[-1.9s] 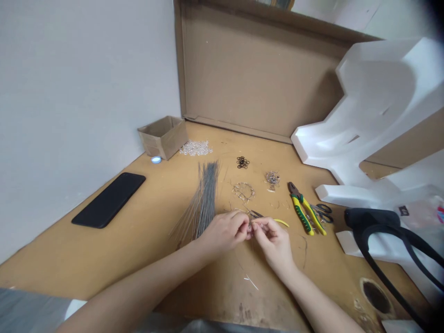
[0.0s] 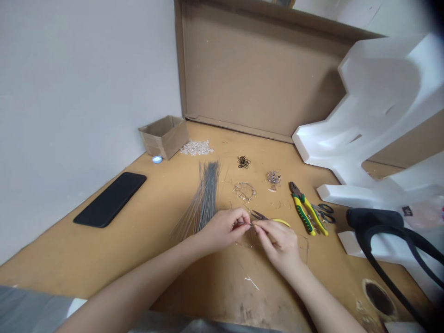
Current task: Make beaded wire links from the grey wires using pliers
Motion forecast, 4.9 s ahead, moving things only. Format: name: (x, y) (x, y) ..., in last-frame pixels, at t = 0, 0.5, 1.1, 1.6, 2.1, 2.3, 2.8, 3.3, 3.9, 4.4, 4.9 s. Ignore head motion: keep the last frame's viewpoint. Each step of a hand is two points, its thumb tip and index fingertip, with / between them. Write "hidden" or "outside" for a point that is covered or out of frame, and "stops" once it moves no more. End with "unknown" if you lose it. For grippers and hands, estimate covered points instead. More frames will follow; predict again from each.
right hand: (259, 230)/(252, 225) (261, 225)/(256, 228) (262, 228)/(254, 225) (261, 232)/(252, 225) (262, 230)/(255, 223) (266, 225)/(260, 221) (260, 229)/(252, 222) (260, 230)/(251, 224) (263, 225)/(256, 223) stops

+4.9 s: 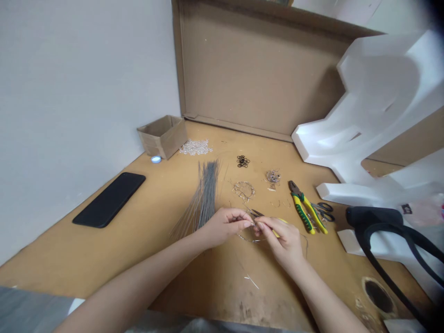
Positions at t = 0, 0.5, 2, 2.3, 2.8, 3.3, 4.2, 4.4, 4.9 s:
left hand: (253, 224)/(255, 228) (251, 221)/(250, 225) (248, 215)/(247, 221) (246, 214)/(246, 219) (249, 214)/(245, 219) (247, 216)/(248, 213) (249, 214)/(248, 217) stops
right hand: (263, 226)/(254, 224) (261, 225)/(254, 217) (260, 222)/(255, 225) (261, 221)/(257, 224) (260, 222)/(257, 216) (261, 225)/(254, 219) stops

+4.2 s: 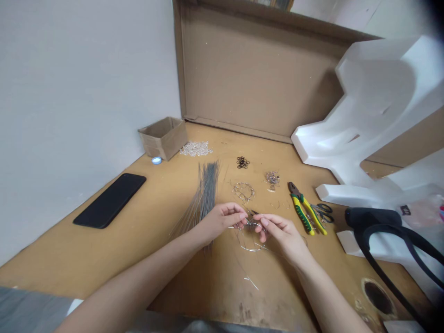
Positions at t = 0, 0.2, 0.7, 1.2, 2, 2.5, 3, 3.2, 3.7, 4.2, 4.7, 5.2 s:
left hand: (248, 215)/(247, 218) (248, 215)/(247, 218) (247, 216)/(246, 221) (247, 216)/(244, 220) (246, 216)/(244, 219) (248, 221)/(247, 224) (251, 224)/(250, 227) (249, 223)/(250, 220) (246, 224)/(248, 227) (245, 225)/(246, 228) (247, 226)/(248, 231) (249, 228)/(249, 231)
right hand: (263, 220)/(254, 219) (264, 221)/(255, 218) (263, 220)/(254, 221) (261, 220)/(253, 221) (260, 223)/(256, 221) (255, 225)/(250, 227) (251, 230)/(249, 237) (253, 228)/(251, 234) (256, 222)/(253, 228) (255, 224)/(251, 230) stops

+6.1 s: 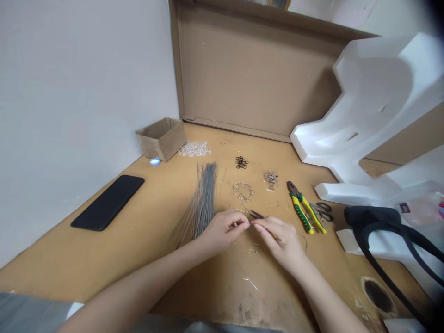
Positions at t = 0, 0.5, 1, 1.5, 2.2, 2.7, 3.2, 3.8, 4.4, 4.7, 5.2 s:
left hand: (247, 224)/(249, 231) (242, 226)/(244, 229) (243, 225)/(242, 229) (244, 225)/(245, 229) (244, 222)/(242, 224) (243, 223)/(243, 225) (245, 225)/(247, 229) (244, 215)/(240, 218) stops
right hand: (260, 229)/(251, 227) (257, 230)/(249, 227) (252, 233)/(245, 224) (252, 232)/(245, 222) (254, 228)/(246, 225) (254, 229)/(249, 226) (258, 226)/(252, 235) (263, 220)/(256, 231) (258, 227)/(255, 227) (264, 221)/(262, 225) (262, 220)/(259, 220)

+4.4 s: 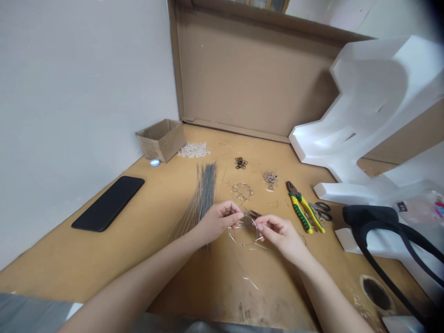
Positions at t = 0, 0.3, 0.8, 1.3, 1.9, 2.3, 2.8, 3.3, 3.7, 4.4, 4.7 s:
thin beaded wire link chain: (246, 232) (250, 230) (249, 229) (249, 230) (247, 233) (251, 232) (256, 227) (253, 228) (248, 227) stops
left hand: (244, 215)/(241, 218) (243, 213)/(239, 216) (242, 216)/(239, 218) (243, 217)/(239, 220) (246, 220)/(245, 226) (243, 211)/(248, 221) (247, 221)/(248, 216) (246, 218)/(247, 218) (241, 210)/(240, 213) (244, 214)/(244, 221) (246, 215)/(240, 225)
right hand: (257, 226)/(254, 226) (263, 221)/(261, 224) (261, 219)/(258, 219) (257, 221)/(257, 219) (258, 219)/(252, 220) (256, 219)/(255, 221) (266, 210)/(267, 213) (265, 211)/(265, 214) (261, 214)/(262, 215) (266, 215)/(258, 208) (268, 218)/(263, 203)

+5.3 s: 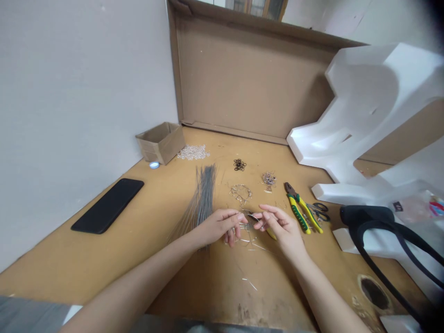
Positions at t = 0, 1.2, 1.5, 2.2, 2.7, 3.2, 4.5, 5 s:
left hand: (243, 216)/(248, 225) (240, 220)/(240, 215) (242, 223)/(244, 223) (242, 229)/(239, 233) (245, 229)/(243, 233) (245, 228)/(245, 227) (242, 221)/(241, 227) (240, 224)/(240, 228)
right hand: (265, 214)/(259, 209) (250, 223)/(249, 226) (249, 225)/(248, 225) (248, 231)/(246, 235) (249, 228)/(249, 236) (252, 225)/(253, 232) (259, 223)/(252, 221) (254, 230)/(247, 223)

